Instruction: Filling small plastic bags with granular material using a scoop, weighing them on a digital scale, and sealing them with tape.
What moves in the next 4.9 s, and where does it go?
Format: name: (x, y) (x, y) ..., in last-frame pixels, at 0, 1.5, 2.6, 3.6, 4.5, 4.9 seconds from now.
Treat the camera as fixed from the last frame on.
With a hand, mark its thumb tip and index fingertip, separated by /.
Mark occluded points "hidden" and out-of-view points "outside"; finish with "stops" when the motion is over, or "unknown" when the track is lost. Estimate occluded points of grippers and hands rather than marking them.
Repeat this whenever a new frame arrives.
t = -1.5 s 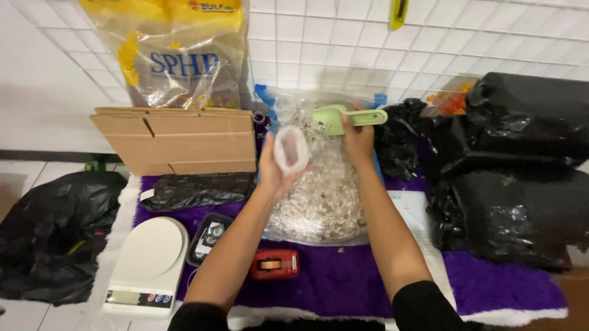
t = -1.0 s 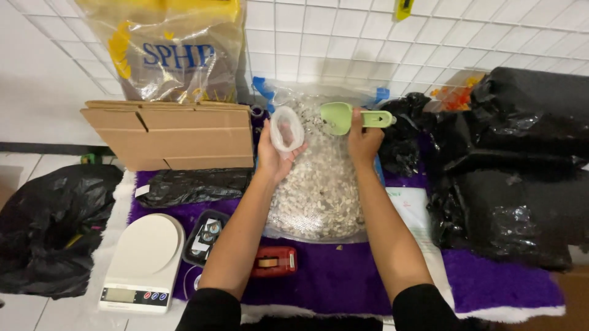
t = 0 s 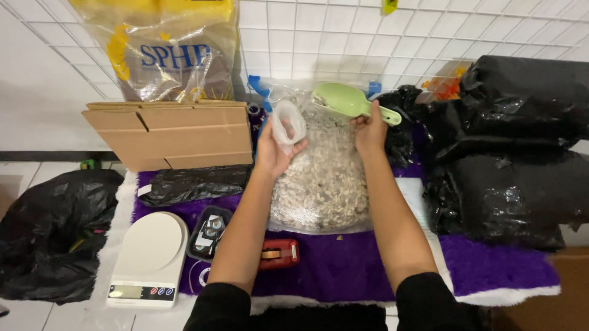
green plastic scoop: (352, 101) (333, 94) (322, 112) (337, 112) (353, 105) (348, 103)
left hand: (271, 116)/(287, 122) (274, 117)/(284, 116) (271, 116)/(284, 118) (281, 124)/(287, 119) stops
right hand: (377, 99)/(366, 113) (353, 73)/(338, 77) (318, 114)/(320, 107) (347, 101)/(341, 103) (383, 98)/(371, 116) (382, 92)/(365, 103)

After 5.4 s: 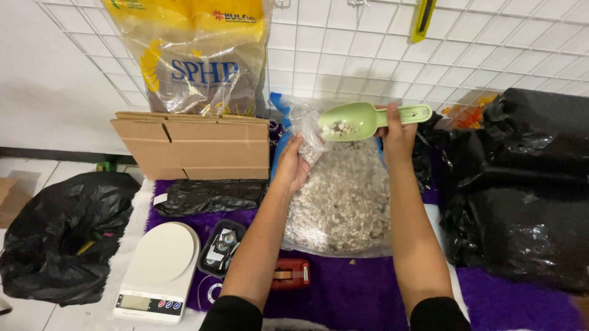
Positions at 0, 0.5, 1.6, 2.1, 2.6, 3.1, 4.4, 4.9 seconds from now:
green plastic scoop: (365, 120) (362, 120) (349, 135) (361, 126) (359, 132) (375, 128) (359, 121) (352, 121)
left hand: (301, 134)/(303, 133) (300, 133)/(304, 133) (289, 129)/(302, 129) (288, 128)/(301, 128) (290, 129)/(302, 129) (295, 133)/(306, 132) stops
right hand: (391, 103)/(377, 106) (383, 104)/(371, 104) (343, 135)/(347, 131) (363, 118)/(372, 124) (372, 120)/(364, 127) (402, 121)/(391, 137) (382, 100)/(368, 104) (372, 101)/(360, 104)

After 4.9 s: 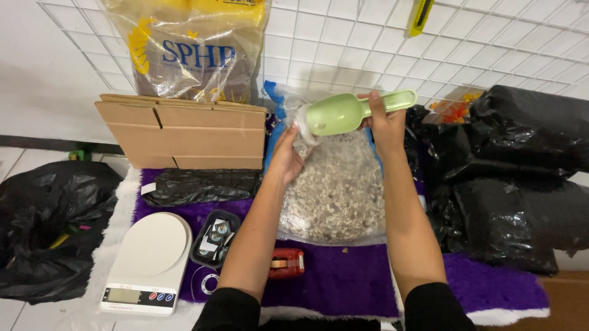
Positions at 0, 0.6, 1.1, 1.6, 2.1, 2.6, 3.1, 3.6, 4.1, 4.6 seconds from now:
green plastic scoop: (352, 111) (360, 114) (355, 121) (356, 122) (358, 121) (378, 121) (353, 110) (345, 110) (356, 116) (354, 137)
left hand: (295, 122)/(300, 121) (283, 122)/(300, 122) (286, 122)/(297, 121) (288, 119)/(298, 118) (287, 122)/(296, 119) (292, 123)/(301, 120) (292, 123)/(301, 121) (289, 122)/(301, 122) (296, 126)/(297, 127) (295, 128)/(298, 130)
right hand: (373, 91)/(359, 94) (367, 102)/(368, 108) (364, 106)/(366, 118) (373, 110)/(365, 118) (383, 112)/(373, 125) (409, 114)/(399, 132) (380, 92)/(365, 94) (363, 96)/(350, 93) (360, 106)/(358, 102) (352, 160)/(386, 132)

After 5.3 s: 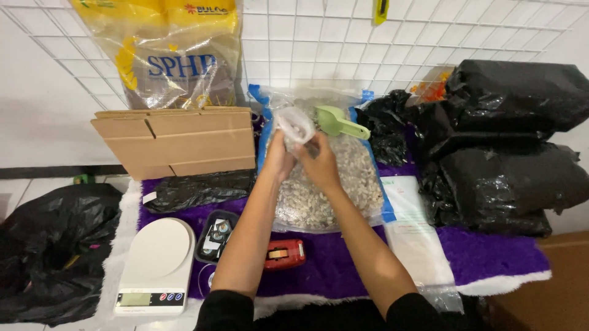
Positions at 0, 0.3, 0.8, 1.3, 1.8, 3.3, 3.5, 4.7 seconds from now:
small clear plastic bag: (294, 128) (292, 130) (188, 205) (150, 237) (155, 234) stops
left hand: (291, 123)/(297, 121) (285, 141)/(271, 114) (177, 218)/(172, 208) (161, 295)/(126, 249) (160, 302)/(118, 247) (84, 270)/(112, 258) stops
right hand: (294, 147)/(307, 132) (314, 136)/(313, 129) (211, 196)/(203, 193) (175, 225)/(165, 210) (180, 220)/(168, 206) (175, 220)/(164, 219) stops

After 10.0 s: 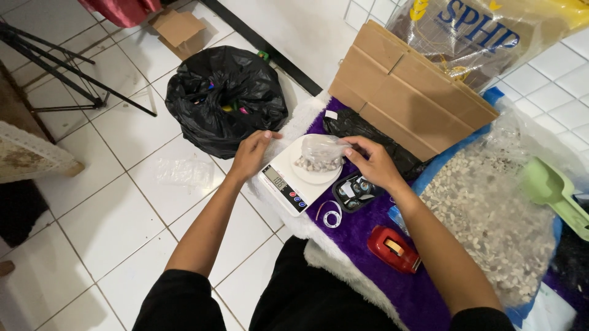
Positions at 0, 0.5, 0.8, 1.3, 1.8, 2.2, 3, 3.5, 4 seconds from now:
small clear plastic bag: (322, 153) (322, 153) (323, 153) (323, 152) (323, 152) (324, 152) (397, 156) (503, 195) (499, 195)
left hand: (268, 130)/(280, 136) (267, 130)/(281, 135) (267, 131)/(281, 135) (268, 131)/(281, 136) (268, 130)/(281, 135) (268, 129)/(281, 135) (270, 130)/(282, 134) (308, 120)/(311, 118) (458, 211)/(470, 175)
right hand: (344, 149)/(340, 138) (348, 148)/(342, 139) (357, 145)/(348, 139) (368, 139)/(354, 138) (367, 136)/(353, 137) (360, 136)/(347, 137) (421, 160)/(421, 157) (511, 210)/(512, 211) (581, 214)/outside

